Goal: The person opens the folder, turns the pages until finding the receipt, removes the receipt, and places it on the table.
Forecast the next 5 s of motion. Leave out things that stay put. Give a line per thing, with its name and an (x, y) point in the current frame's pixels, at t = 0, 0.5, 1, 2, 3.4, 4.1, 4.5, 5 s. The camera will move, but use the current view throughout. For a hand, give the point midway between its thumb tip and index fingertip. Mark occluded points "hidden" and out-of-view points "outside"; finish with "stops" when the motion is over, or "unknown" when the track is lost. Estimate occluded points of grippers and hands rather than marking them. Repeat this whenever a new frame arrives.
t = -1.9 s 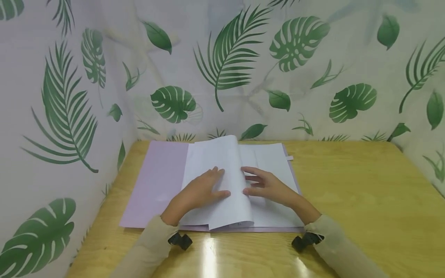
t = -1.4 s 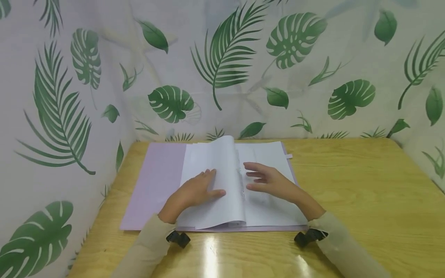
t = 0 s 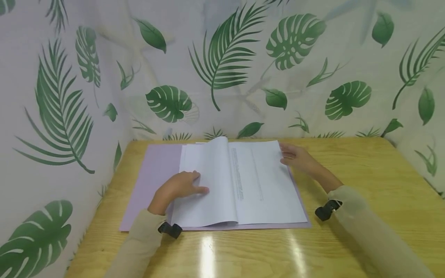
white page with sideways print: (262, 181) (262, 181) (262, 181) (262, 183) (264, 180) (260, 179) (256, 179) (249, 177)
right hand: (282, 150) (281, 151) (281, 150) (282, 145) (281, 146) (278, 162) (267, 162) (257, 163)

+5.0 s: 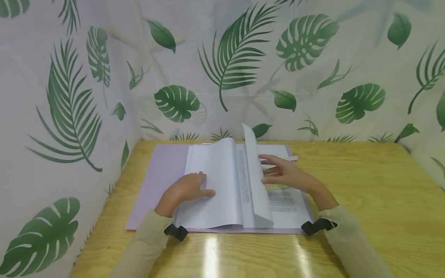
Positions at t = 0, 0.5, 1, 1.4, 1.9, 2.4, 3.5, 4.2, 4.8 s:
white page with sideways print: (256, 179) (247, 180) (238, 182) (237, 182) (229, 182) (222, 181) (217, 183) stops
right hand: (264, 166) (259, 171) (254, 173) (253, 174) (251, 172) (248, 172) (260, 161) (285, 158) (285, 166)

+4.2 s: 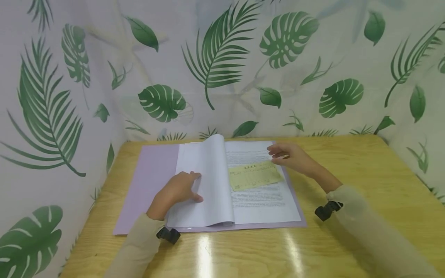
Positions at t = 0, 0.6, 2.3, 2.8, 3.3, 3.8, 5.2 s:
yellow paper receipt: (255, 175) (255, 175) (255, 172) (260, 165) (283, 156) (310, 157) (325, 167)
right hand: (272, 154) (272, 162) (277, 164) (286, 157) (306, 149) (328, 151) (339, 158)

